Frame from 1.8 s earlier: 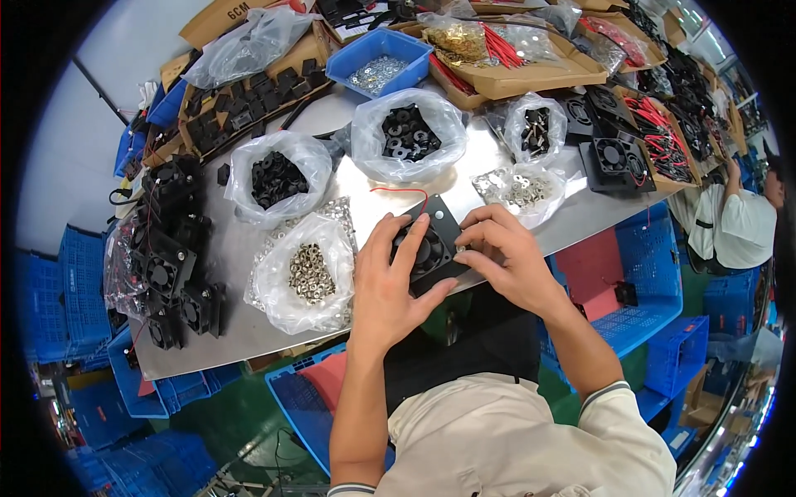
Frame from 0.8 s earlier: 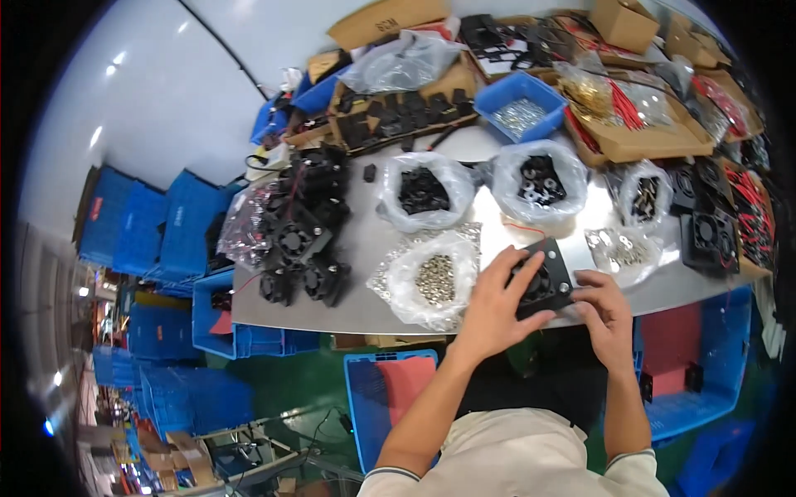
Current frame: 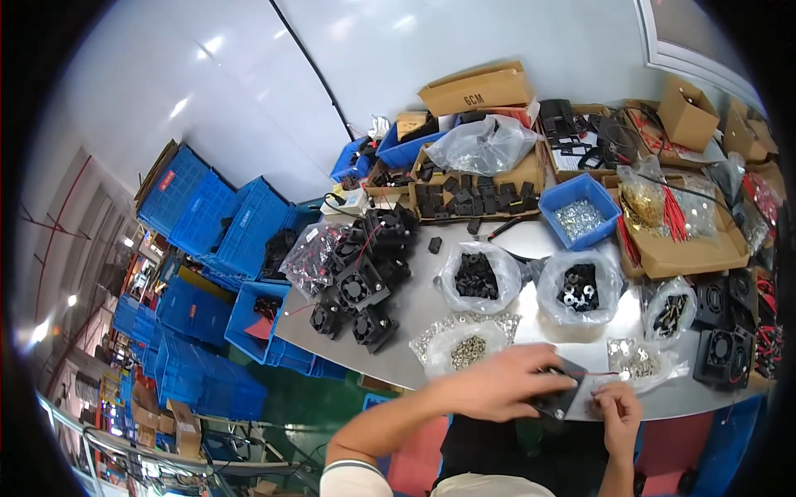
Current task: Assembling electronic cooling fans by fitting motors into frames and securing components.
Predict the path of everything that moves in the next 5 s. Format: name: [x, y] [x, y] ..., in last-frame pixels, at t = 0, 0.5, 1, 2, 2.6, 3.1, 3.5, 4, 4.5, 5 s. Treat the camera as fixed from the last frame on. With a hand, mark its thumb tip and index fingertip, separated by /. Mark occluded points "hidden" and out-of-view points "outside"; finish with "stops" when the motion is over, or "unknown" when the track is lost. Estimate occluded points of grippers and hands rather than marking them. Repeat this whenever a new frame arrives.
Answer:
left hand: [530, 410]/[568, 374] [337, 239]/[330, 226] [631, 463]/[645, 469] [537, 437]/[539, 427] [549, 359]/[555, 351] [541, 358]/[554, 350] [533, 364]/[544, 358] [532, 367]/[544, 359] [536, 371]/[545, 363] [543, 372]/[553, 365]

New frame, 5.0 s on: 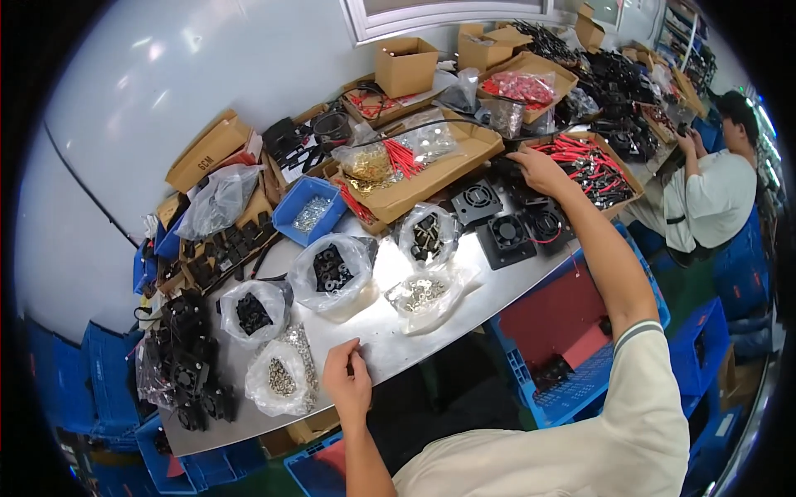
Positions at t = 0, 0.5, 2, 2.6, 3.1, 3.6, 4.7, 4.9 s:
black cooling fan on bracket: [507, 168] [566, 102] [354, 346] stops
silver bolt with black head: hidden hidden hidden [409, 277] [358, 352] [372, 364] [377, 357] [363, 354]
left hand: [353, 354]/[356, 343] [467, 350]/[451, 310] [350, 355]/[340, 339] [355, 351]/[329, 332] [357, 356]/[359, 345] [365, 367]/[367, 356] [376, 367]/[367, 356] [359, 367]/[348, 356]
right hand: [518, 168]/[508, 155] [573, 125]/[567, 118] [425, 235]/[426, 228] [417, 270]/[407, 262] [390, 351]/[384, 348] [396, 360]/[388, 355] [386, 358]/[379, 349] [349, 302]/[342, 292]

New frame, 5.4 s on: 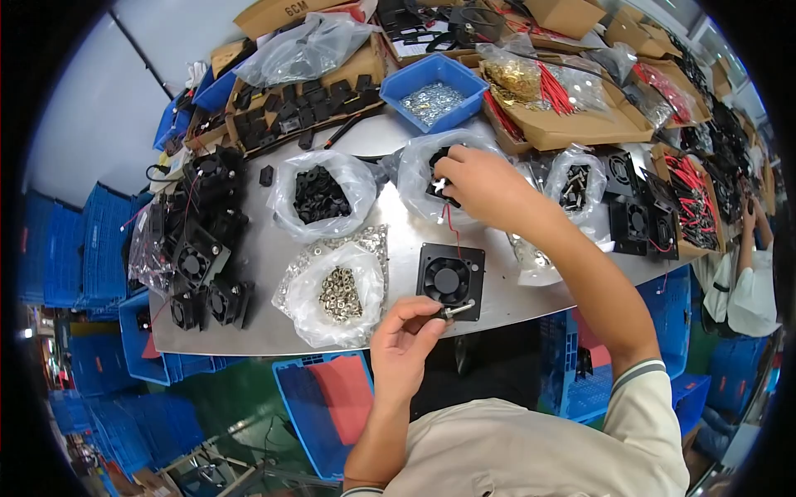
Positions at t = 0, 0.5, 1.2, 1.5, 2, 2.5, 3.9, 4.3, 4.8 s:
silver bolt with black head: [455, 309] [448, 309] [439, 309] [432, 312] [466, 314] [477, 319] hidden hidden hidden
black plastic washer: hidden hidden hidden [452, 183] [519, 284] [503, 304] [512, 278] [506, 276] [458, 250]
left hand: [441, 324]/[435, 308] [420, 337]/[413, 320] [422, 322]/[418, 306] [426, 324]/[418, 305] [457, 329]/[450, 305] [464, 331]/[458, 312] outside outside outside/[201, 490]
right hand: [452, 191]/[446, 178] [497, 323]/[484, 294] [445, 193]/[440, 183] [469, 199]/[459, 185] [535, 282]/[509, 280] [516, 301]/[497, 293] [534, 270]/[517, 267] [519, 270]/[504, 267] [469, 253]/[457, 243]

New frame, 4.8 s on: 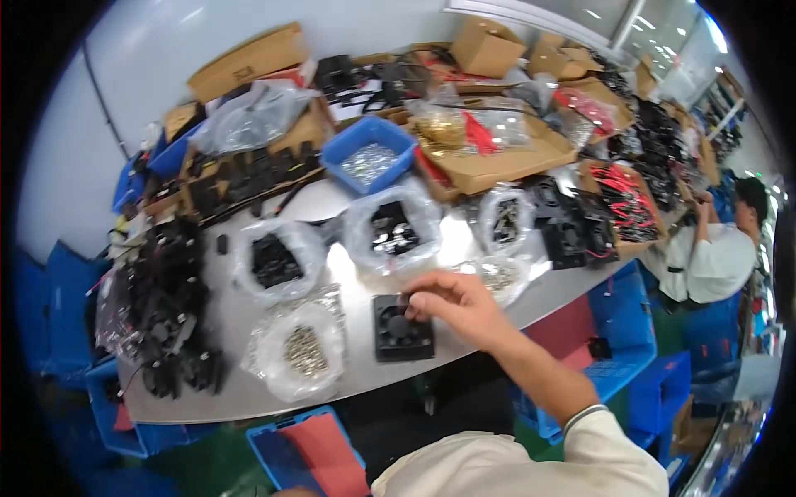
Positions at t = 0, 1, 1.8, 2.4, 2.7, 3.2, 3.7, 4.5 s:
silver bolt with black head: hidden [377, 377] [404, 357] [417, 358] [406, 381] [468, 353] [449, 353] [418, 351]
black plastic washer: hidden hidden hidden hidden hidden hidden [515, 71] [479, 310]
left hand: outside [367, 386]/[363, 370] [392, 370]/[386, 355] [408, 372]/[401, 356] [398, 392]/[390, 378] [454, 360]/[455, 346] [518, 363]/[523, 350] [417, 363]/[405, 345]
right hand: [414, 300]/[403, 293] [382, 232]/[377, 227] [444, 326]/[428, 306] [407, 300]/[394, 287] [358, 202]/[348, 191] [390, 222]/[385, 213] [528, 80]/[513, 57] [495, 314]/[473, 293]

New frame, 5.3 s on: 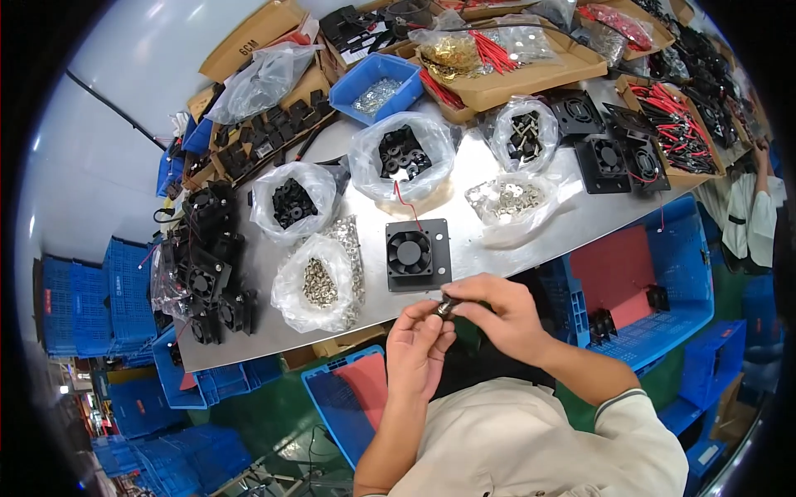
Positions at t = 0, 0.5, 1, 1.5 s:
black cooling fan on bracket: [418, 255] [418, 255] [419, 250] [393, 272]
silver bolt with black head: [445, 306] [456, 282] [472, 265] [440, 278]
black plastic washer: [449, 301] [452, 285] [470, 265] [436, 281]
left hand: [432, 318]/[431, 302] [438, 300]/[432, 285] [423, 280]/[408, 223] [366, 292]/[377, 239]
right hand: [461, 310]/[450, 292] [462, 291]/[448, 271] [476, 275]/[470, 254] [450, 285]/[439, 260]

